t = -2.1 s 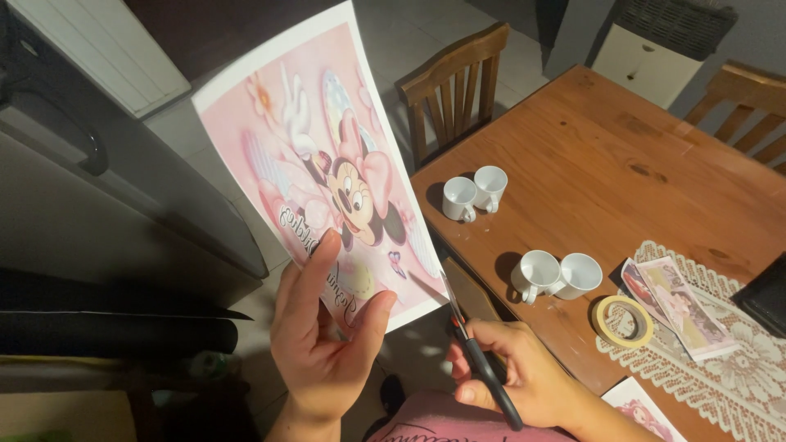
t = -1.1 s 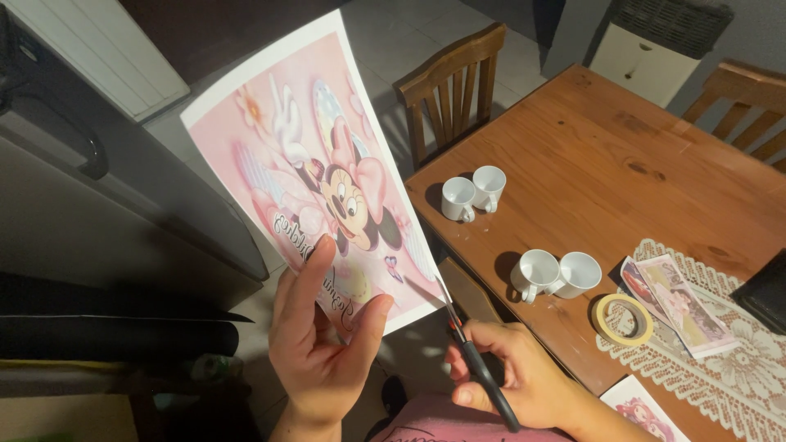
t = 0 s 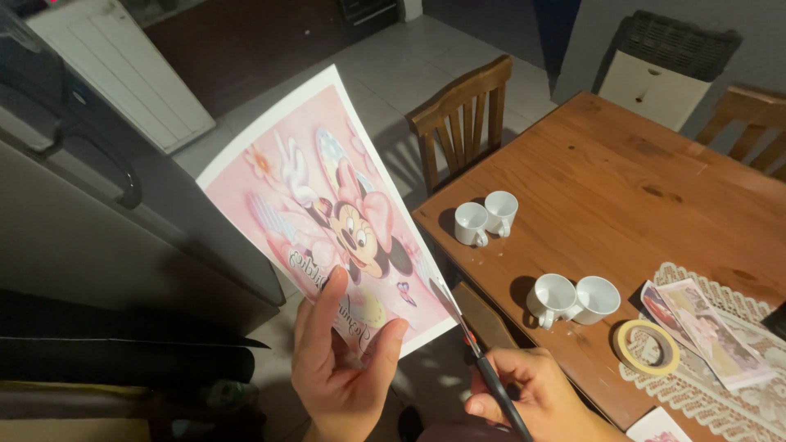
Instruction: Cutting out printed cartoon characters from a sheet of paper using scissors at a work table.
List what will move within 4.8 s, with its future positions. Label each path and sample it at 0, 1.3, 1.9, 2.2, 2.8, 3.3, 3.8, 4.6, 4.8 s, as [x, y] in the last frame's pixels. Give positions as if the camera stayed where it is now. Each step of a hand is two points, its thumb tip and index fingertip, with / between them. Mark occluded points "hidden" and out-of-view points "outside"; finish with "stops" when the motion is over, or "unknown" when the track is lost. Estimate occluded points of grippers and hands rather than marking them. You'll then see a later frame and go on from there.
pink Minnie Mouse print: [334, 223] [376, 253] [393, 267] [414, 278] [407, 295] [418, 316] [420, 312] [442, 316] [443, 318]
black scissors with red pivot: [473, 343] [482, 343] [482, 336] [490, 332] [480, 329] [484, 333] [483, 331] [487, 323] [488, 324]
left hand: [398, 323]/[339, 278] [433, 353]/[380, 306] [440, 356]/[392, 312] [448, 360]/[408, 317] [402, 334]/[368, 294] [424, 322]/[384, 281] [424, 319]/[382, 279] [448, 333]/[420, 292] [449, 334]/[420, 293]
right hand: [465, 405]/[484, 402] [464, 384]/[490, 395] [463, 374]/[491, 391] [468, 378]/[489, 382] [467, 383]/[497, 383] [470, 374]/[504, 382] [471, 370]/[508, 380] [474, 361]/[497, 370] [469, 362]/[495, 370]

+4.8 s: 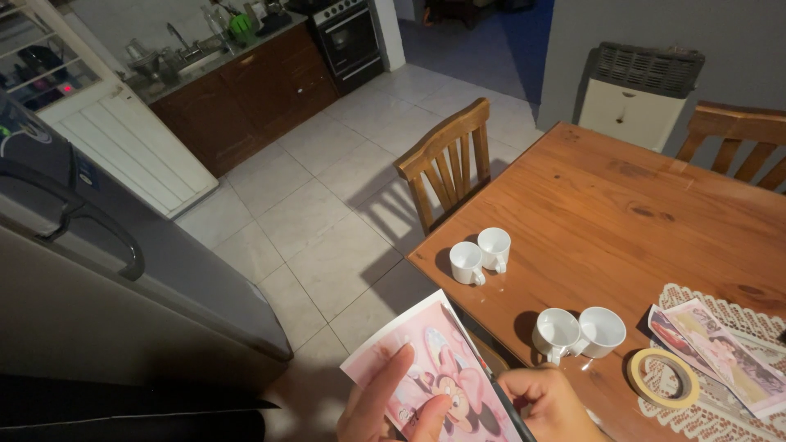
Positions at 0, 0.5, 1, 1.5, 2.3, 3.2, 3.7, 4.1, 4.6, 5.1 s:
pink Minnie Mouse print: [436, 378] [419, 386] [385, 350] [695, 316] [744, 373] stops
black scissors with red pivot: [489, 374] [460, 361] [514, 338] outside outside [656, 314] [497, 388] stops
white print of three cartoon girls: outside outside outside outside outside [523, 314] [314, 285] [328, 282] stops
left hand: [446, 393]/[411, 355] [425, 393]/[387, 355] [393, 361]/[336, 326] [416, 375]/[415, 340] [435, 362]/[429, 331] [536, 379]/[533, 351] [400, 362]/[371, 321] [411, 369]/[382, 325] [416, 367]/[386, 320] [418, 371]/[385, 323]
right hand: [473, 418]/[502, 425] [454, 414]/[480, 420] [470, 396]/[480, 378] [744, 366]/[751, 370] outside [563, 347]/[586, 342] outside/[491, 431] outside/[491, 434] outside/[495, 434] outside/[501, 439]

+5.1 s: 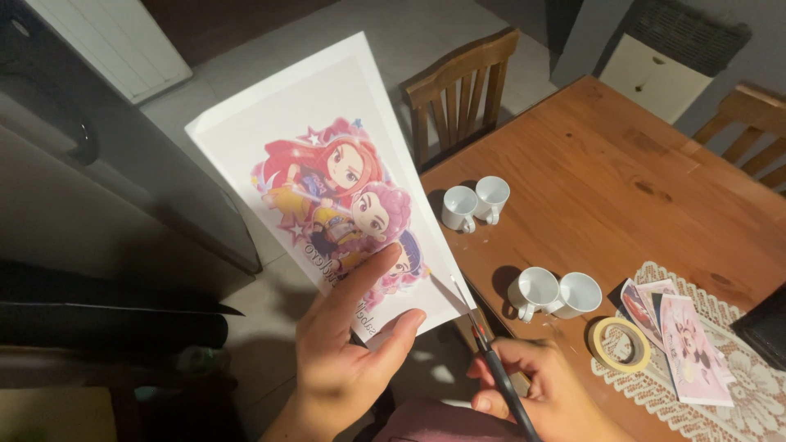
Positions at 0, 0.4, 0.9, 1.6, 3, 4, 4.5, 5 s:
black scissors with red pivot: [480, 338] [480, 335] [477, 335] [477, 326] [489, 315] [481, 321] [490, 323] [493, 322]
white print of three cartoon girls: [336, 194] [333, 202] [338, 219] [365, 243] [414, 283] [424, 318] [437, 326] [439, 329]
left hand: [414, 309]/[388, 254] [415, 316]/[384, 259] [422, 327]/[395, 275] [438, 342]/[418, 293] [470, 384]/[454, 328] [432, 321]/[415, 280] [444, 332]/[433, 290] [446, 341]/[437, 300]
right hand: [475, 400]/[477, 381] [469, 394]/[480, 388] [463, 383]/[496, 390] [465, 370]/[489, 386] [468, 373]/[463, 363] [470, 367]/[483, 375] [463, 374]/[467, 367] [463, 368]/[466, 366]

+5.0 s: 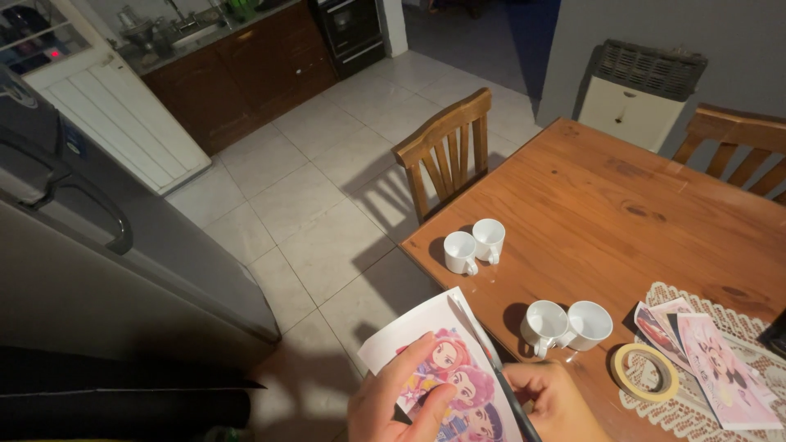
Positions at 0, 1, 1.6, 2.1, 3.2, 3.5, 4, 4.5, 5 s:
black scissors with red pivot: [494, 362] [450, 340] [468, 341] [528, 275] [455, 380] [447, 392] [453, 389] [454, 389] [457, 381]
white print of three cartoon girls: [445, 376] [385, 386] [404, 413] [427, 288] [303, 290] [296, 274] [307, 282] stops
left hand: [448, 385]/[431, 345] [381, 385]/[405, 361] [397, 416]/[422, 416] [419, 360]/[408, 316] [367, 367]/[329, 326] [378, 373]/[337, 333] [385, 378]/[343, 337] stops
right hand: [470, 411]/[475, 411] [458, 380]/[495, 363] [449, 364]/[455, 357] [465, 321]/[472, 314] outside/[450, 426] outside outside outside/[468, 441] outside

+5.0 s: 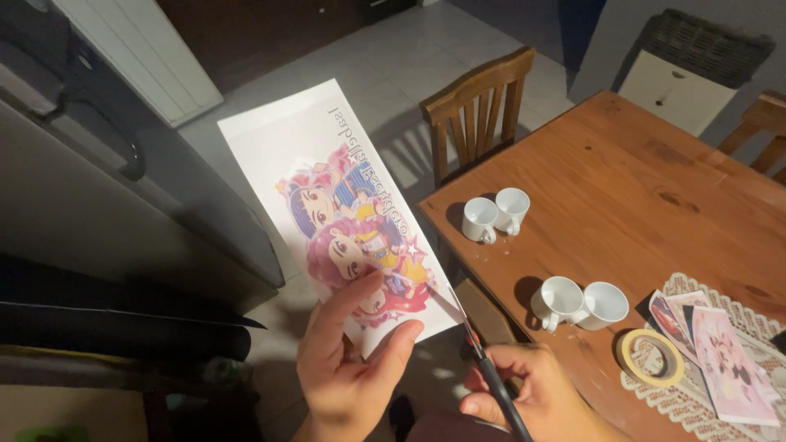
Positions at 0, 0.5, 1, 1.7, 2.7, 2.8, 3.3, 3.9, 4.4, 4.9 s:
black scissors with red pivot: [473, 336] [470, 332] [480, 331] [476, 335] [479, 334] [482, 331] [484, 331] [484, 332] [489, 327] [493, 322]
white print of three cartoon girls: [340, 220] [340, 222] [382, 242] [376, 269] [398, 296] [404, 298] [417, 308] [417, 305] [435, 320] [446, 330]
left hand: [413, 322]/[374, 281] [413, 324]/[372, 286] [445, 344]/[412, 305] [392, 310]/[371, 270] [414, 319]/[376, 276] [417, 323]/[381, 281] [429, 333]/[396, 282] [433, 333]/[396, 284] [446, 340]/[413, 294] [456, 352]/[431, 309]
right hand: [461, 404]/[479, 398] [457, 391]/[486, 398] [461, 381]/[475, 387] [465, 373]/[495, 390] [478, 385]/[492, 394] [466, 384]/[488, 386] [472, 395]/[491, 384] [495, 384]/[497, 391] [468, 379]/[479, 377] [468, 375]/[484, 377]

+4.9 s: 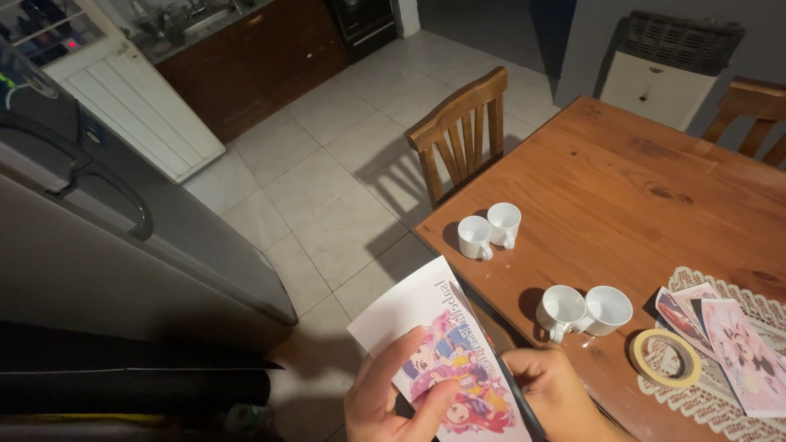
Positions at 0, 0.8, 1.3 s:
white print of three cartoon girls: [440, 360] [442, 370] [411, 348]
left hand: [453, 381]/[422, 341] [462, 386]/[428, 345] [426, 367]/[388, 326]
right hand: [471, 402]/[488, 402] [463, 389]/[475, 391] [514, 379]/[503, 385]

